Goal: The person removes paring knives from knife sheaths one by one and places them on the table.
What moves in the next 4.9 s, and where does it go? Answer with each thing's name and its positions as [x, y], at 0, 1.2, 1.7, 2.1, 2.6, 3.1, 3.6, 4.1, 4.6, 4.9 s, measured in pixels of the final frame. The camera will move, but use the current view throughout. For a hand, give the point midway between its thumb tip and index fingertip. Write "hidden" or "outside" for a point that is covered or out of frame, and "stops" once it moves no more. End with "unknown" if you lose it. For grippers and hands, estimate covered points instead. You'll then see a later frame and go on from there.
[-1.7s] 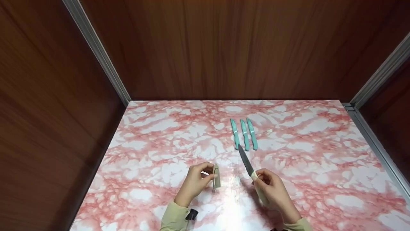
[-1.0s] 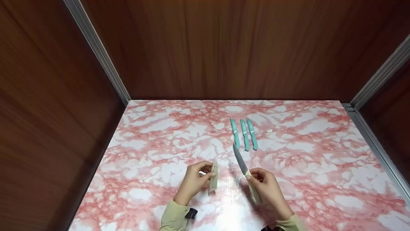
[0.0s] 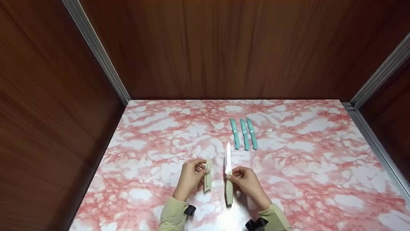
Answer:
beige-handled paring knife: [229, 173] [218, 172] [216, 171] stops
beige knife sheath: [208, 176] [205, 171] [204, 169] stops
left hand: [212, 164] [209, 159] [208, 158] stops
right hand: [232, 173] [221, 169] [219, 167] [218, 166] [217, 163] stops

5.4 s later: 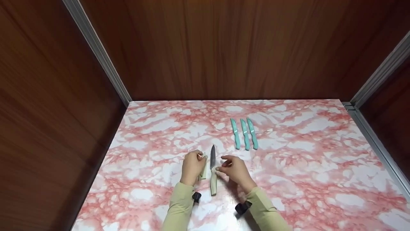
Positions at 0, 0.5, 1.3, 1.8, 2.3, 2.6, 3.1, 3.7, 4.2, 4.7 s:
left hand: [208, 154] [216, 148] [230, 140] [231, 137] [234, 133] [235, 133] stops
right hand: [222, 160] [228, 154] [241, 143] [242, 140] stops

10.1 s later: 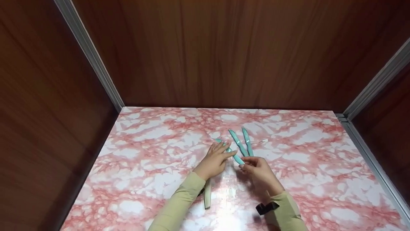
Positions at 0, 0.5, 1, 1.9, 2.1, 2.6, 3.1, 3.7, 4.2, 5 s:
teal paring knife: [236, 157] [239, 161] [243, 168] [241, 174] [242, 175] [243, 177] [243, 179] [243, 183] [245, 188] [247, 189]
teal knife sheath: [221, 142] [222, 148] [228, 161] [228, 172] [229, 173] [230, 177] [230, 179] [229, 183] [231, 187] [233, 189]
left hand: [235, 152] [237, 158] [239, 165] [238, 170] [238, 171] [236, 172] [235, 174] [234, 178] [235, 182] [237, 184]
right hand: [244, 160] [248, 164] [252, 168] [256, 172] [257, 173] [259, 174] [260, 175] [260, 179] [259, 184] [257, 186]

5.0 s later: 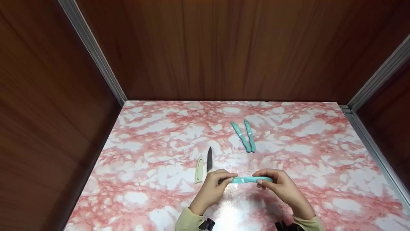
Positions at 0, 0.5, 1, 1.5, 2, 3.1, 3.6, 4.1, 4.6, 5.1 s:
teal paring knife: [249, 180] [249, 179] [250, 179] [251, 179] [253, 180] [256, 179] [257, 180] [258, 181] stops
right hand: [259, 176] [259, 176] [260, 175] [261, 176] [262, 176] [267, 176] [268, 177] stops

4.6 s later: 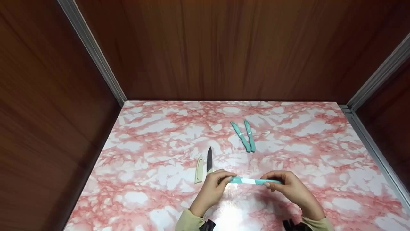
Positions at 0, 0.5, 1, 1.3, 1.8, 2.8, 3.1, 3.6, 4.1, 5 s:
teal paring knife: [259, 182] [260, 182] [261, 183] [264, 182] [265, 182] [264, 180] [261, 182] [255, 183] [245, 183] [231, 177]
teal knife sheath: [234, 180] [234, 179] [233, 180] [231, 179] [228, 178] [227, 183] [227, 182] [229, 181] [223, 180] [221, 174]
left hand: [238, 174] [238, 174] [237, 173] [235, 173] [234, 174] [233, 181] [233, 180] [232, 174] [226, 173] [222, 170]
right hand: [266, 179] [267, 180] [267, 181] [270, 180] [272, 180] [267, 181] [264, 182] [257, 184] [247, 184] [235, 176]

